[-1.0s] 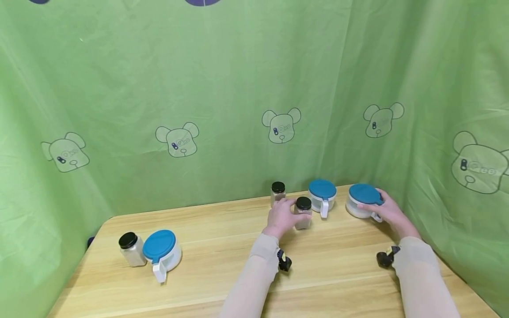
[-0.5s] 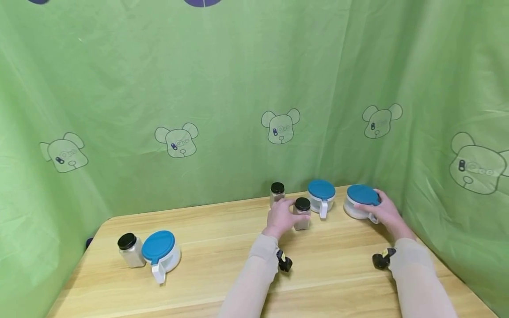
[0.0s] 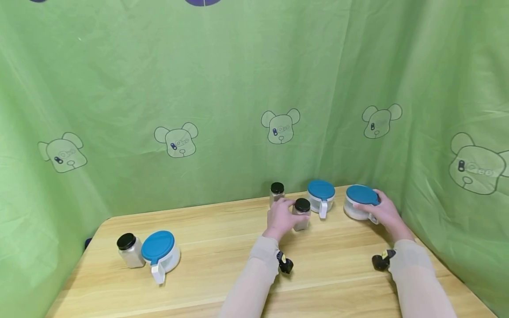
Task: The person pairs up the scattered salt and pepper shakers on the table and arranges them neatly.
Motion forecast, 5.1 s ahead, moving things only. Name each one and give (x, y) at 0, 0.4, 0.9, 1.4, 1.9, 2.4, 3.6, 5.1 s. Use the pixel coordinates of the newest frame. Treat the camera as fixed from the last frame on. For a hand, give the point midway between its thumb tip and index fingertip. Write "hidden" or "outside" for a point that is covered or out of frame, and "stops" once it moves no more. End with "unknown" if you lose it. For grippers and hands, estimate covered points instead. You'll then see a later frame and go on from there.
glass shaker with black cap: (301, 214) (301, 213) (297, 216) (294, 216) (289, 217) (284, 217) (274, 221) (270, 224)
white seasoning pot with blue lid: (361, 202) (362, 201) (365, 201) (364, 202) (366, 203) (363, 207) (351, 215) (330, 221)
left hand: (314, 207) (314, 208) (310, 210) (306, 210) (302, 211) (297, 211) (288, 215) (283, 219)
right hand: (375, 195) (377, 193) (380, 193) (379, 195) (381, 197) (379, 200) (366, 210) (344, 216)

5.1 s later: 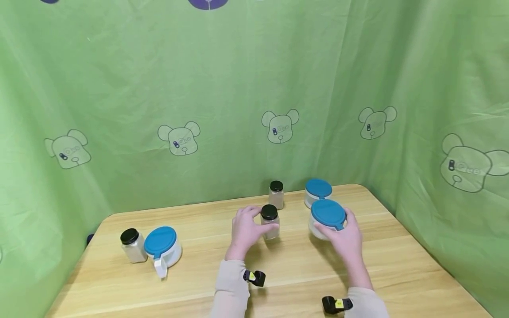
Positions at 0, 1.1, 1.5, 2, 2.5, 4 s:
glass shaker with black cap: (270, 221) (262, 223) (261, 221) (255, 220) (246, 223) (229, 225)
white seasoning pot with blue lid: (328, 218) (309, 219) (307, 218) (299, 220) (294, 222) (272, 228)
left hand: (283, 216) (274, 217) (273, 216) (268, 214) (259, 216) (240, 219)
right hand: (341, 213) (321, 214) (320, 214) (310, 215) (305, 218) (285, 224)

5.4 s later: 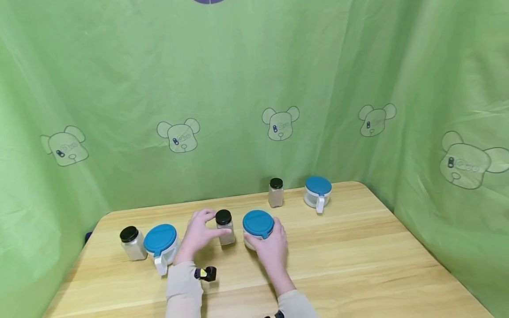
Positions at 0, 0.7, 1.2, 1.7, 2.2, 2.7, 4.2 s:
white seasoning pot with blue lid: (258, 228) (251, 229) (251, 229) (250, 230) stops
right hand: (273, 224) (266, 224) (265, 224) (263, 224) stops

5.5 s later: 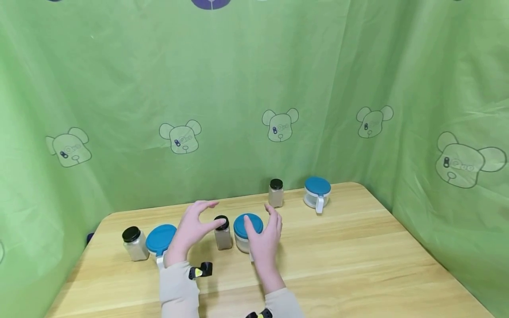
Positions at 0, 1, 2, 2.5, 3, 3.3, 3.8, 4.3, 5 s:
left hand: (235, 209) (250, 208) (272, 211) (281, 212) (287, 208) (293, 204) (295, 192) (293, 183) (291, 174)
right hand: (268, 209) (284, 201) (312, 193) (322, 189) (333, 189) (337, 189) (343, 189) (339, 191) (333, 184)

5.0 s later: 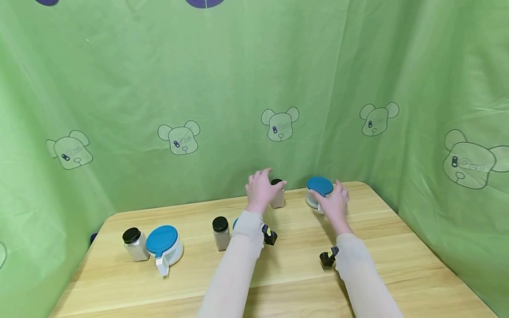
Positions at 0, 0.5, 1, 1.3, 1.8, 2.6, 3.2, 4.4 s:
left hand: (291, 174) (291, 177) (289, 183) (288, 188) (288, 191) (289, 192) (289, 190) (294, 182)

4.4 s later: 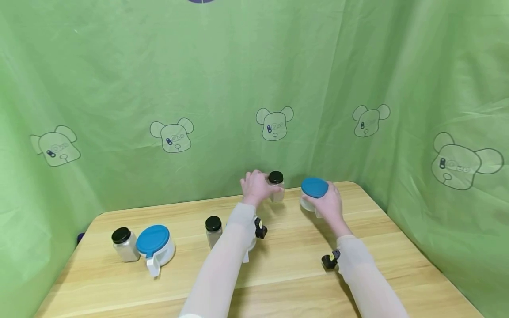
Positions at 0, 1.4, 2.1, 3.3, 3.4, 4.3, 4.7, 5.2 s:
glass shaker with black cap: (276, 186) (281, 195) (286, 203) (293, 212) (294, 214) (301, 220) stops
white seasoning pot with blue lid: (314, 193) (318, 202) (321, 205) (325, 213) (324, 214) (325, 216) stops
left hand: (288, 181) (292, 191) (297, 199) (305, 208) (307, 209) (313, 217) stops
right hand: (326, 189) (330, 196) (334, 199) (338, 206) (338, 207) (337, 210) stops

